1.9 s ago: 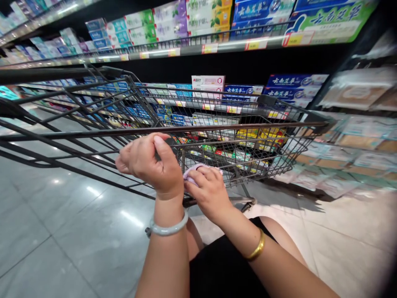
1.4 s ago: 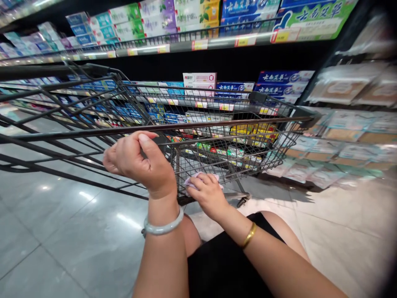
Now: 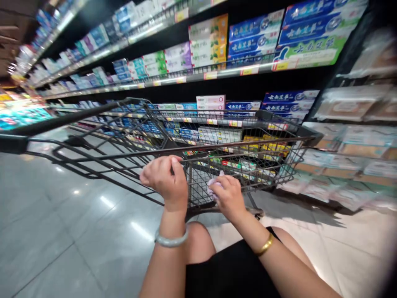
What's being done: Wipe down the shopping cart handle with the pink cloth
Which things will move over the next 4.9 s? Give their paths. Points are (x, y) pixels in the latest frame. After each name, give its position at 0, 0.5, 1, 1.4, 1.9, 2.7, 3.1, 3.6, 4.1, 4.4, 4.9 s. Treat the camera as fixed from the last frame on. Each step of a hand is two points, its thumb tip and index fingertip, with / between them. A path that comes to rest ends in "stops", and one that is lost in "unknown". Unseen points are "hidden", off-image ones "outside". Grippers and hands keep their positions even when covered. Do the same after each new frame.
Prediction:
pink cloth: (215, 185) (154, 153) (122, 171) (137, 191) (112, 200) (145, 186) (158, 187) (166, 176) (182, 161) (183, 167) (184, 165)
dark metal shopping cart: (189, 153) (187, 159) (182, 170) (172, 184) (143, 191) (102, 198) (116, 181) (152, 163) (170, 150) (171, 150) (156, 161)
left hand: (171, 161)/(178, 163) (121, 151)/(123, 155) (117, 166)/(119, 170) (105, 188)/(104, 192) (82, 201)/(83, 209) (82, 214)/(83, 220) (118, 193)/(119, 185) (150, 186)/(159, 163) (173, 179)/(172, 150) (176, 179)/(172, 156) (177, 167)/(170, 156)
right hand: (215, 190)/(209, 190) (150, 166)/(144, 160) (119, 172)/(121, 162) (134, 196)/(126, 178) (102, 210)/(99, 189) (131, 197)/(130, 181) (156, 192)/(152, 181) (162, 182)/(163, 168) (176, 170)/(185, 153) (179, 171)/(184, 159) (182, 171)/(186, 160)

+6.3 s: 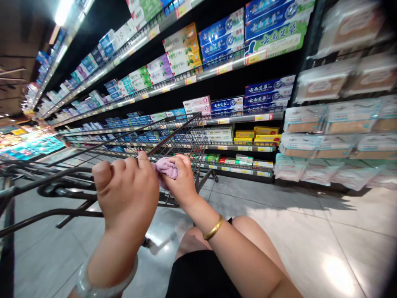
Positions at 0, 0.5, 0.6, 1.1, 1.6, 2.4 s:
pink cloth: (166, 168) (169, 169) (166, 169) (165, 167) (173, 169) (179, 165)
right hand: (163, 175)/(166, 162) (164, 171)/(177, 158) (158, 174)/(168, 160) (163, 177)/(165, 156) (175, 178)/(175, 164) (180, 176)/(181, 162)

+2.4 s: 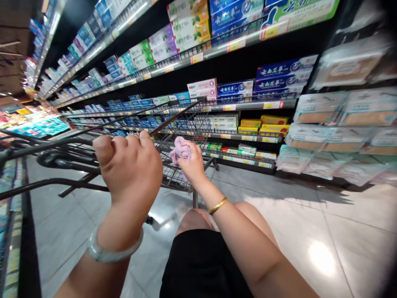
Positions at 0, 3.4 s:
pink cloth: (181, 150) (144, 181)
dark metal shopping cart: (136, 147) outside
left hand: (155, 148)/(159, 144) (56, 195)/(82, 145)
right hand: (181, 161)/(183, 147) (136, 191)/(142, 172)

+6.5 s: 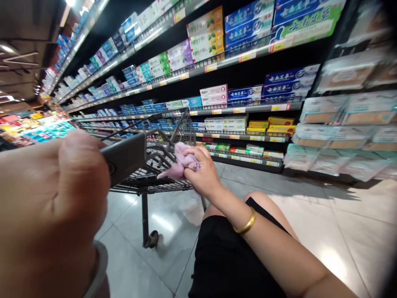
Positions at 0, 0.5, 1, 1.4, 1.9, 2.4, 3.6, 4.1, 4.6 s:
pink cloth: (182, 161) (189, 163) (196, 167) (197, 138) (188, 145) (174, 119) (145, 107) (105, 124) (105, 134)
dark metal shopping cart: hidden (139, 157) (135, 159) (142, 166) (123, 179) (109, 188) (96, 191) (99, 195) (86, 206)
right hand: (187, 171)/(183, 158) (192, 165)/(192, 154) (194, 164)/(194, 157) (197, 144)/(204, 125) (195, 152)/(184, 144) (188, 119)/(167, 99) (153, 141)/(150, 129) (115, 141)/(110, 132) (102, 156)/(111, 147)

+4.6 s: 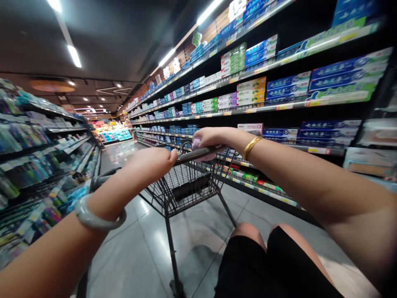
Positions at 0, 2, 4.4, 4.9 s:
pink cloth: (198, 144) (215, 157) (206, 178) (209, 175)
dark metal shopping cart: (183, 178) (200, 172) (203, 164) (203, 164)
left hand: (175, 153)/(165, 166) (201, 152)/(200, 162) unknown
right hand: (195, 155)/(196, 151) (218, 172)/(214, 166) (209, 183)/(207, 175) (211, 181)/(211, 173)

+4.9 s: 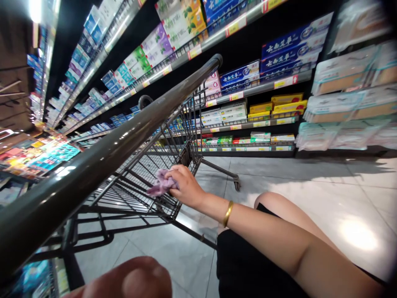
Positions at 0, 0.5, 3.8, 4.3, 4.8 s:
pink cloth: (163, 182) (163, 167) hidden (185, 168) (192, 178)
dark metal shopping cart: (146, 170) (147, 164) (149, 157) (149, 162) (148, 162)
right hand: (170, 188)/(163, 178) (170, 175)/(164, 165) unknown

